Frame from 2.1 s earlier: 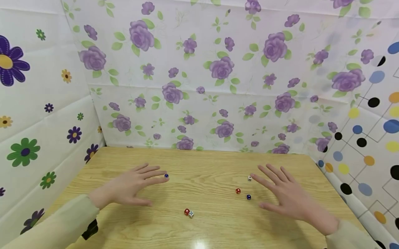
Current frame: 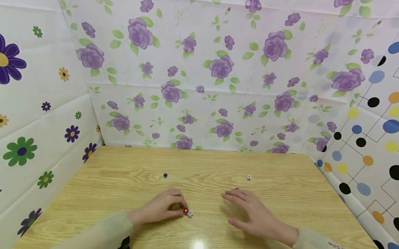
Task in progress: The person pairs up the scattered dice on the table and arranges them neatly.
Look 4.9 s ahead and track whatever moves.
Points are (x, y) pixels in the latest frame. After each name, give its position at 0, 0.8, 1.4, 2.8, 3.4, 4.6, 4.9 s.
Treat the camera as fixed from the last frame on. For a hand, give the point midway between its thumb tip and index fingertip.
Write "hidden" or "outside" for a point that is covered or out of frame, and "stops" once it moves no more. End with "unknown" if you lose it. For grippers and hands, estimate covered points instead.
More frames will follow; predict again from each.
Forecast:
red die: (185, 212) (183, 214) (187, 223) (201, 230) stops
left hand: (184, 210) (182, 213) (184, 221) (199, 230) stops
right hand: (222, 204) (217, 208) (216, 210) (204, 227) (201, 229) (201, 230) (208, 220)

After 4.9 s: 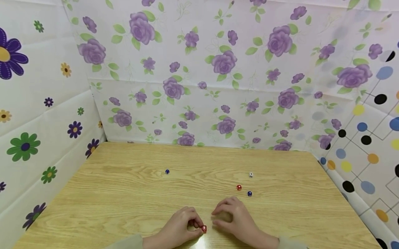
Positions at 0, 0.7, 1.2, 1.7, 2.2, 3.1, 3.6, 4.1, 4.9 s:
red die: (239, 187) (239, 187) (239, 187) (237, 188) (231, 197) (221, 215) (215, 225) (212, 227) (211, 227)
right hand: (210, 216) (235, 184) (235, 185) (234, 187) (227, 195) (218, 215) (212, 224) (209, 226) (207, 226)

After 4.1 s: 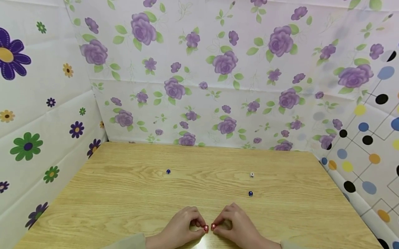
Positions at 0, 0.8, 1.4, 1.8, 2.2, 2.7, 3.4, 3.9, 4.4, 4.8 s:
left hand: (203, 226) (204, 226) (204, 226) (204, 226) (202, 222) (192, 202) (191, 208) stops

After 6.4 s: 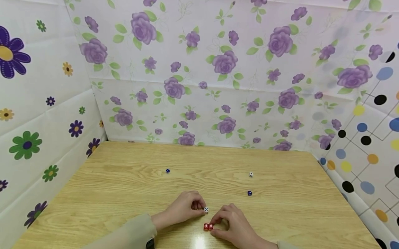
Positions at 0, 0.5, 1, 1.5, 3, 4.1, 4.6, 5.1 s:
white die: (251, 174) (251, 174) (251, 174) (251, 174) (251, 174) (244, 178) (234, 185) (222, 196)
right hand: (207, 226) (207, 226) (207, 226) (207, 226) (247, 172) (241, 177) (231, 184) (220, 195)

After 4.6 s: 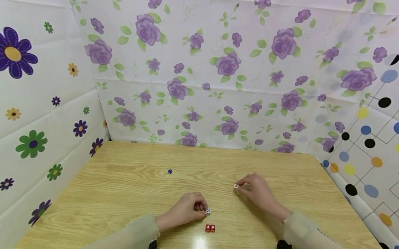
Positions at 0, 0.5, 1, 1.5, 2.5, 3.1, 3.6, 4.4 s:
white die: (236, 187) (225, 198) (216, 209) (214, 211) stops
left hand: (205, 210) (205, 210) (204, 210) (205, 210) (205, 211) (205, 211) (205, 211) (186, 185)
right hand: (233, 185) (222, 196) (213, 208) (211, 210) stops

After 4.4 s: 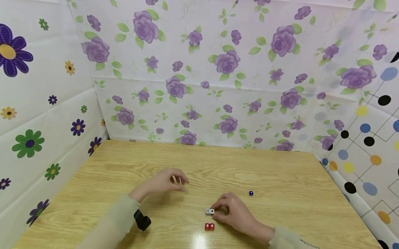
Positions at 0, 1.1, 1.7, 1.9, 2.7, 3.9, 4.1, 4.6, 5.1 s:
blue die: hidden (169, 170) (169, 170) (170, 171) (178, 174) (205, 197) (206, 197) stops
left hand: (185, 184) (167, 169) (168, 169) (168, 170) (177, 175) (203, 195) (204, 196) stops

